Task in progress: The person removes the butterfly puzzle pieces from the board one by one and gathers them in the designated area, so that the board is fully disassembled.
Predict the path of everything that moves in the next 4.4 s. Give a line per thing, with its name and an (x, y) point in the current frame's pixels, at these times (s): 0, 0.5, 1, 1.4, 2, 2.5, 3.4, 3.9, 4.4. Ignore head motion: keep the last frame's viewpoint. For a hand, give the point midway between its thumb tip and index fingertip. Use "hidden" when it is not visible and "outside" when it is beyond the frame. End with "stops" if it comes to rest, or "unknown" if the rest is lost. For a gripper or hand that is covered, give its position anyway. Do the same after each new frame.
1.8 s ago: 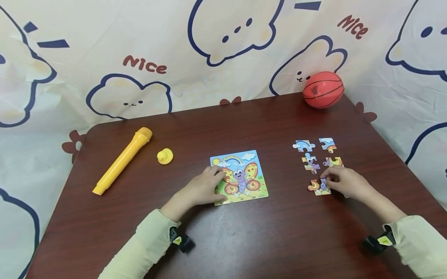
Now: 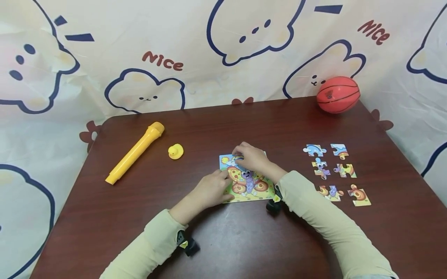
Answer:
puzzle corner piece with yellow sun: (227, 160) (226, 161) (227, 160) (239, 151) (285, 145) (289, 149) stops
right hand: (229, 159) (227, 159) (227, 158) (239, 148) (284, 140) (287, 144) (282, 143) (253, 156) (235, 174)

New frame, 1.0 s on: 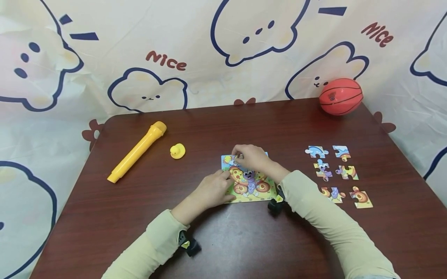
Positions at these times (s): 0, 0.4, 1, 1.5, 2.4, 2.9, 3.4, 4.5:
puzzle corner piece with yellow sun: (229, 160) (241, 151) (288, 146) (291, 150) stops
right hand: (229, 158) (241, 148) (287, 141) (289, 145) (284, 144) (255, 156) (237, 174) (231, 173)

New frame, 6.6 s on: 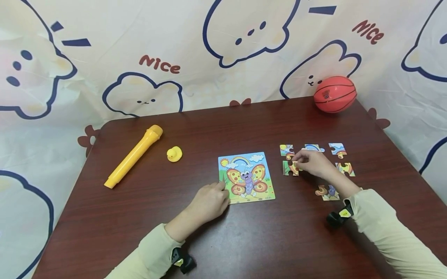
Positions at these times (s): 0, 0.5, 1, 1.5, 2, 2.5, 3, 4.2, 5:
green grass puzzle corner piece: (232, 195) (232, 195) (232, 195) (232, 195) (232, 195) (228, 193) (229, 190) (292, 185) (299, 191)
right hand: (289, 163) (288, 165) (288, 163) (264, 169) (236, 181) (224, 188) (227, 186) (285, 175) (292, 181)

